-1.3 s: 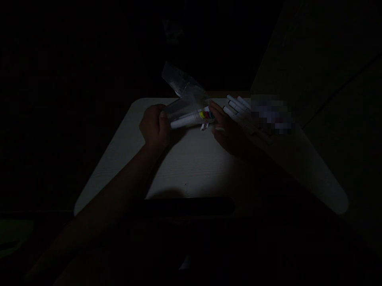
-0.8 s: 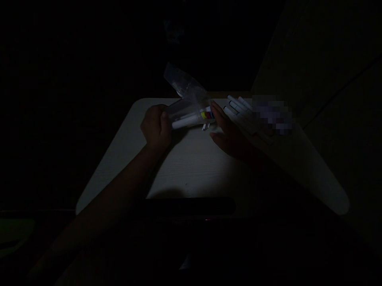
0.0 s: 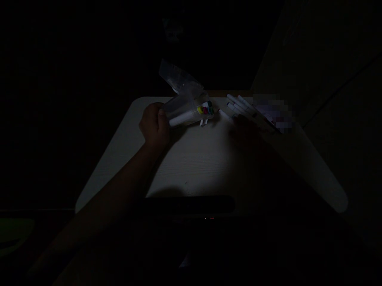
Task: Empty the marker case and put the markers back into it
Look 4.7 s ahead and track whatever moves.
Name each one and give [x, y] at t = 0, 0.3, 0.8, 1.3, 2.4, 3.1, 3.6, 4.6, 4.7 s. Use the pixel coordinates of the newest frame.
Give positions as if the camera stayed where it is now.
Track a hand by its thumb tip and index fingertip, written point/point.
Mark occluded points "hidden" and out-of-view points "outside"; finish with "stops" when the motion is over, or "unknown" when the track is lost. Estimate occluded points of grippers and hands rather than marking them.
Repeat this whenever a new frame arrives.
white marker with red ends: [233, 122] [233, 123] [234, 130] hidden [247, 100] [212, 112] [201, 114] [191, 114] [191, 114]
left hand: [161, 110]/[166, 108] [160, 110]/[165, 107] [162, 110]/[167, 107] [161, 110]/[166, 108] [164, 113]/[169, 110] stops

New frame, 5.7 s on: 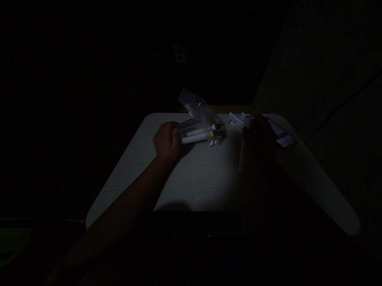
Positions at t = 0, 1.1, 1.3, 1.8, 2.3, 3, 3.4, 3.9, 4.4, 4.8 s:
white marker with light blue ends: [244, 145] [252, 116] [247, 119] [232, 123] [214, 129] [211, 129] [200, 132] stops
white marker with purple ends: hidden hidden hidden hidden hidden hidden hidden [244, 131] [242, 136] [241, 140]
right hand: [244, 127]/[247, 112] [273, 115]/[288, 102] [263, 118]/[277, 108] [248, 121]/[249, 113] [237, 126]/[237, 118] [237, 125]/[233, 120] [238, 126]/[234, 122] [245, 132]/[242, 124] unknown

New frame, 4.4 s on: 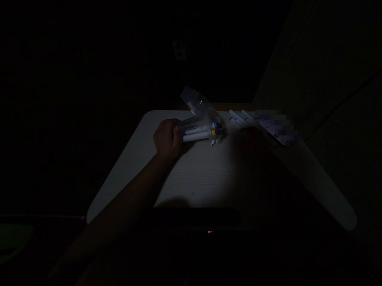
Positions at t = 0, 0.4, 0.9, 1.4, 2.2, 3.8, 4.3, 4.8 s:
white marker with purple ends: [242, 134] [241, 137] [241, 130] [232, 129] [211, 127] [199, 129] stops
white marker with pink ends: hidden hidden hidden hidden hidden [247, 130] [246, 135] [245, 138]

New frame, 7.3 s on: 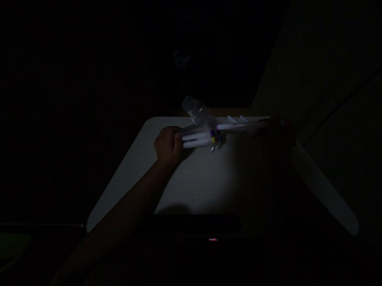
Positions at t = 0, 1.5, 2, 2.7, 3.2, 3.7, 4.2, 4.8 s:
white marker with pink ends: [246, 126] [201, 130] [201, 130] [201, 130] hidden hidden hidden hidden
white marker with dark blue ends: [241, 127] [241, 127] [241, 131] [241, 136] [245, 128] [251, 121] [231, 125] [211, 129]

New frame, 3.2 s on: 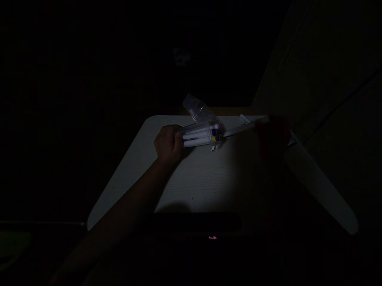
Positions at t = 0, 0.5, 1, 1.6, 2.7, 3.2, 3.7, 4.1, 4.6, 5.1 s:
white marker with dark blue ends: [245, 127] [251, 120] [232, 124] [211, 128] [200, 129] [200, 129] [200, 129] [200, 129] [199, 130] hidden
white marker with green ends: [252, 128] [252, 128] [252, 128] [252, 128] [252, 128] [249, 132] [246, 136] [242, 132] [260, 117] [246, 119]
right hand: [256, 122]/[265, 113] [273, 115]/[287, 107] [256, 120]/[267, 107] [256, 120]/[266, 110] [241, 138]/[244, 130] unknown

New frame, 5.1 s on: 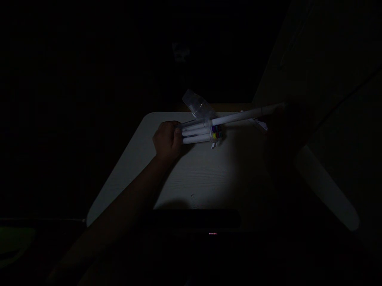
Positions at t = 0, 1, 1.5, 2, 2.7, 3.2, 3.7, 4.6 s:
white marker with green ends: [247, 114] [230, 120] [200, 124] stops
white marker: [255, 122] [255, 122] [255, 122] [255, 122] [255, 122] [250, 126] [247, 128] [243, 124]
right hand: [278, 109]/[285, 98] [256, 117]/[264, 106] [255, 117]/[262, 109] [257, 115]/[261, 110] unknown

